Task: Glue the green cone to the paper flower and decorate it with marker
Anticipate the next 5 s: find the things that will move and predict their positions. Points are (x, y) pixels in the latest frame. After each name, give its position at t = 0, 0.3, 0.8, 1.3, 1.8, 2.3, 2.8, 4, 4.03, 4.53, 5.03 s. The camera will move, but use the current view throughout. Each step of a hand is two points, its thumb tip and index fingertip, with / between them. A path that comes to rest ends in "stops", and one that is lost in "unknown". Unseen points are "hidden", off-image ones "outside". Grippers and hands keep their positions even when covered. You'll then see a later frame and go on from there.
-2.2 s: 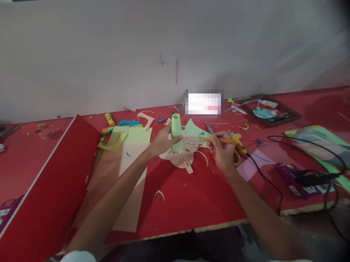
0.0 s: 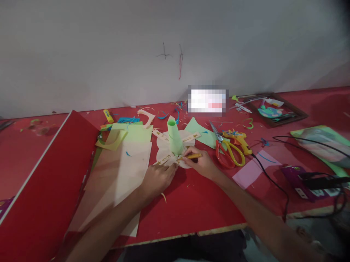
yellow marker pen: (192, 156) (193, 157) (192, 157) (206, 148) (227, 140) (192, 155) (189, 157) (216, 146) (220, 146) (230, 144) (233, 147)
left hand: (173, 168)/(175, 166) (174, 168)/(175, 166) (174, 167)/(175, 166) (179, 148)/(177, 126) (185, 134)/(175, 127) (175, 171)/(175, 166) (175, 173)/(175, 166) (185, 135)/(183, 126) (186, 133)/(181, 125) (189, 135)/(179, 122) (186, 132)/(179, 126)
right hand: (183, 159)/(185, 159) (184, 159)/(186, 160) (183, 159)/(185, 160) (197, 146)/(198, 149) (220, 135)/(220, 138) (184, 155)/(185, 155) (181, 158)/(182, 159) (208, 140)/(209, 143) (212, 139)/(212, 142) (222, 138)/(221, 140) (224, 141)/(223, 145)

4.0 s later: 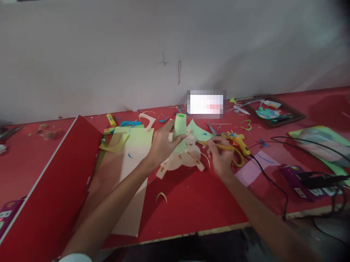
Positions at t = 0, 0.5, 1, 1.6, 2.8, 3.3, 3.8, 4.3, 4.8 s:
green paper cone on paper flower base: (180, 145) (181, 148) (182, 145) (180, 146) (180, 145) (180, 145) (179, 146) (177, 152) (177, 157)
yellow marker pen: (218, 146) (228, 145) (230, 148) (193, 157) (193, 155) (192, 155) (204, 152) (213, 148) (197, 159)
left hand: (185, 135)/(180, 127) (188, 137)/(179, 125) (185, 134)/(179, 128) (185, 140)/(179, 133) (185, 140)/(180, 133) (185, 139)/(179, 133) (185, 137)/(180, 127) (178, 125)/(174, 120) (182, 126)/(178, 127)
right hand: (210, 140)/(211, 143) (220, 139)/(219, 141) (221, 142)/(221, 145) (184, 158)/(183, 159) (184, 157)/(183, 158) (184, 157)/(184, 157) (195, 150)/(194, 152) (208, 147)/(204, 144) (192, 159)/(187, 154)

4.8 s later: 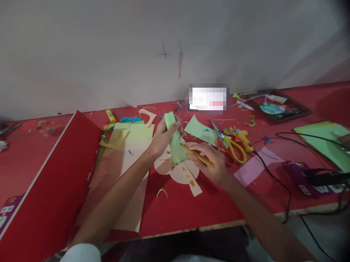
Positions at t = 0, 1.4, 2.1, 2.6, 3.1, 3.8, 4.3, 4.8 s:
yellow marker pen: (198, 156) (202, 145) (200, 146) (200, 147) (201, 144) (199, 152) (200, 154) (201, 158)
left hand: (183, 122)/(179, 123) (174, 118)/(184, 128) (173, 118)/(183, 124) (173, 118)/(183, 123) (173, 119)/(182, 123) (172, 118)/(182, 126) stops
right hand: (193, 156)/(188, 150) (192, 142)/(190, 140) (193, 143)/(190, 143) (193, 144)/(190, 144) (192, 142)/(190, 141) (191, 148)/(188, 149) (191, 150)/(188, 151) (192, 156)/(190, 158)

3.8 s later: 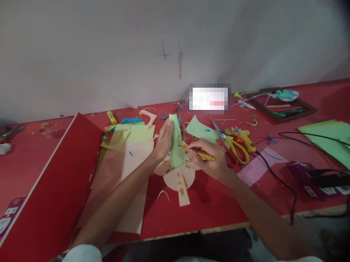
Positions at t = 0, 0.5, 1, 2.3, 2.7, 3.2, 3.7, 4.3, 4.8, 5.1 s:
yellow marker pen: (200, 154) (201, 155) (202, 160) (199, 160) (198, 161) (199, 163) (198, 163) (197, 164) (199, 160) (199, 160)
left hand: (172, 119)/(182, 127) (173, 118)/(180, 129) (170, 117)/(178, 127) (164, 116)/(177, 121) stops
right hand: (192, 150)/(189, 150) (192, 151)/(189, 153) (193, 157)/(191, 159) (191, 159)/(190, 160) (190, 160)/(188, 161) (191, 161)/(190, 164) (190, 162)/(190, 165) (190, 162)/(190, 165) (191, 159)/(191, 161) (191, 159)/(192, 162)

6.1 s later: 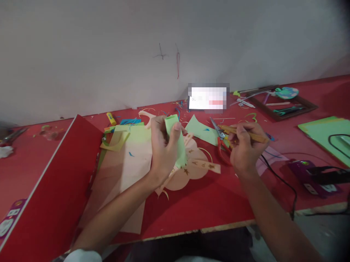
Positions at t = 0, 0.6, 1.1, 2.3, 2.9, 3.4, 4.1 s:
yellow marker pen: (243, 134) (234, 136) (235, 136) (200, 152) (201, 157) (200, 161) (196, 165)
left hand: (179, 120)/(171, 123) (188, 136)/(193, 128) (176, 131)/(176, 133) (175, 125)/(173, 132) stops
right hand: (237, 127)/(232, 132) (227, 129)/(224, 132) (229, 130)/(227, 132) (193, 150)/(189, 148) (192, 155)/(189, 154) (192, 157)/(188, 158) (189, 163)/(186, 164)

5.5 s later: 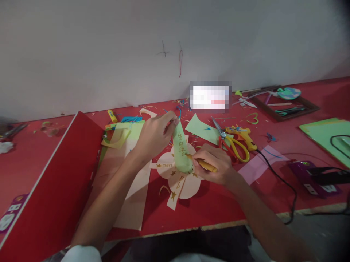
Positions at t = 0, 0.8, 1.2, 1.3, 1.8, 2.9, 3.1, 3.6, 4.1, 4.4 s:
yellow marker pen: (202, 163) (197, 175) (209, 172) (207, 173) (197, 168) (202, 163) (203, 164) stops
left hand: (175, 122)/(175, 127) (174, 120)/(173, 125) (169, 120)/(166, 130) (168, 121)/(165, 131) (169, 118)/(166, 126) stops
right hand: (195, 161)/(193, 163) (191, 171)/(187, 173) (199, 170)/(196, 170) (197, 170)/(194, 171) (191, 167)/(188, 167) (196, 162)/(193, 163) (197, 162)/(195, 164) stops

